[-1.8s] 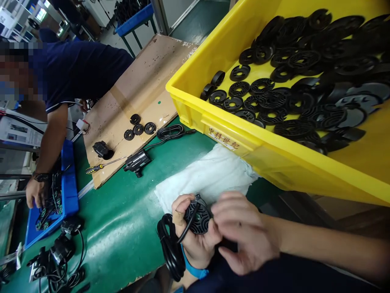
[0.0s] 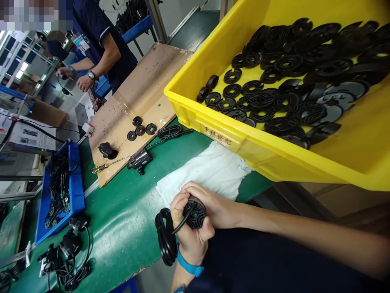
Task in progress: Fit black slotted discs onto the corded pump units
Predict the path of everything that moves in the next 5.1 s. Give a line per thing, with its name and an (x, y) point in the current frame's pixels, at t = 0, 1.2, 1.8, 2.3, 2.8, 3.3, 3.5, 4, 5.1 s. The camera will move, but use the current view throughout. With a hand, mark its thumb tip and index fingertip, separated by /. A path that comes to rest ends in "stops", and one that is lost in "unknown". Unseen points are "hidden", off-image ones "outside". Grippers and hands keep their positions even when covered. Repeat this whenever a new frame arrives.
black corded pump with slotted disc: (194, 213) (194, 211) (191, 210) (193, 210) (192, 210) (189, 206) (190, 205) (185, 197) (183, 209)
left hand: (208, 216)/(188, 199) (188, 216)/(189, 199) (176, 201)/(178, 192) (177, 202)/(178, 193) (180, 209)/(186, 194) (187, 212)/(185, 190) (191, 213)/(183, 190) (181, 199)/(181, 183) (171, 202)/(171, 191)
right hand: (192, 211)/(182, 203) (196, 203)/(182, 185) (189, 203)/(182, 184) (192, 205)/(185, 188) (188, 201)/(180, 194) (189, 214)/(177, 191) (189, 210)/(177, 191) (183, 196)/(173, 186) (183, 216)/(172, 197)

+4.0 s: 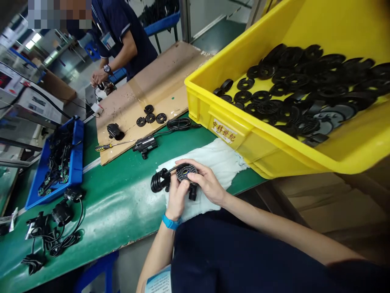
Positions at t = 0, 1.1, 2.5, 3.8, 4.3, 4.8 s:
black corded pump with slotted disc: (186, 177) (184, 185) (179, 197) (186, 189) (182, 184) (183, 181)
left hand: (183, 178)/(183, 166) (174, 178)/(174, 171) (171, 179)/(185, 190) (188, 164)/(187, 172) (176, 170)/(186, 173) (198, 195)/(176, 169)
right hand: (187, 174)/(178, 165) (185, 188)/(176, 173) (175, 205)/(171, 169) (176, 196)/(170, 190) (175, 193)/(173, 179) (178, 177)/(175, 163)

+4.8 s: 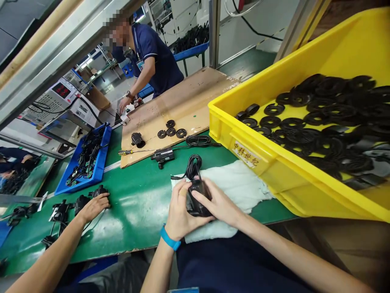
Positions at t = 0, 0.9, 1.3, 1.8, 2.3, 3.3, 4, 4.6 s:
black corded pump with slotted disc: (198, 198) (202, 195) (202, 196) (198, 195) (195, 201) (201, 204) (200, 197) (193, 190)
left hand: (212, 216)/(193, 183) (215, 212)/(196, 180) (216, 212)/(200, 183) (210, 203)/(197, 183) (202, 209)/(190, 188) (194, 198)/(199, 186) (208, 206)/(205, 186) (204, 188)/(192, 179)
right hand: (194, 192)/(192, 178) (210, 205)/(195, 185) (213, 207)/(197, 185) (208, 202)/(199, 191) (196, 194)/(186, 185) (212, 199)/(215, 201) (210, 197)/(216, 209) (202, 182)/(207, 192)

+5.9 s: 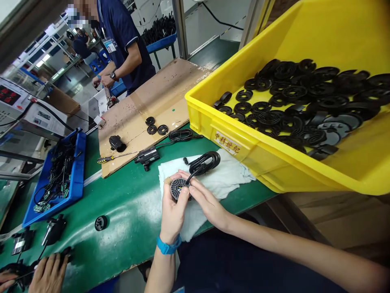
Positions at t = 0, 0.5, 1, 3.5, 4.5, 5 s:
black corded pump with slotted disc: (179, 190) (177, 191) (176, 190) (169, 175) (143, 182) (144, 191)
left hand: (184, 186)/(181, 176) (182, 189)/(176, 181) (176, 187)/(174, 173) (131, 192)/(136, 186) (122, 157)/(140, 175) (133, 176)/(155, 171)
right hand: (187, 186)/(176, 175) (183, 185)/(170, 179) (175, 182)/(166, 177) (147, 174)/(149, 171) (140, 163)/(140, 173) (132, 182)/(130, 184)

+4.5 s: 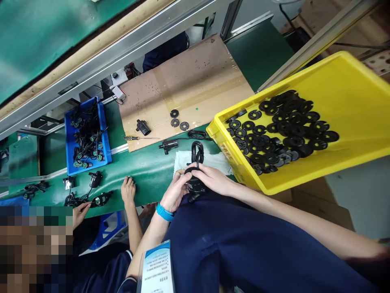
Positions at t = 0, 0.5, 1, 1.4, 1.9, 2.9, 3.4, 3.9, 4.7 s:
black corded pump with slotted disc: (194, 181) (196, 185) (190, 186) (190, 186) (186, 200) (189, 197) (187, 195) (184, 193) (178, 193)
left hand: (193, 173)/(189, 174) (195, 180)/(196, 172) (186, 180)/(188, 172) (187, 179)/(191, 173) (197, 211)/(191, 186) (194, 209)/(186, 200) (193, 205)/(192, 200) (191, 202)/(190, 197) (184, 200)/(179, 195)
right hand: (192, 170)/(186, 171) (193, 182)/(185, 178) (186, 181)/(179, 176) (190, 174)/(177, 172) (190, 202)/(177, 182) (189, 196)/(179, 190) (190, 192)/(178, 190) (184, 182)/(175, 191) (177, 182)/(168, 188)

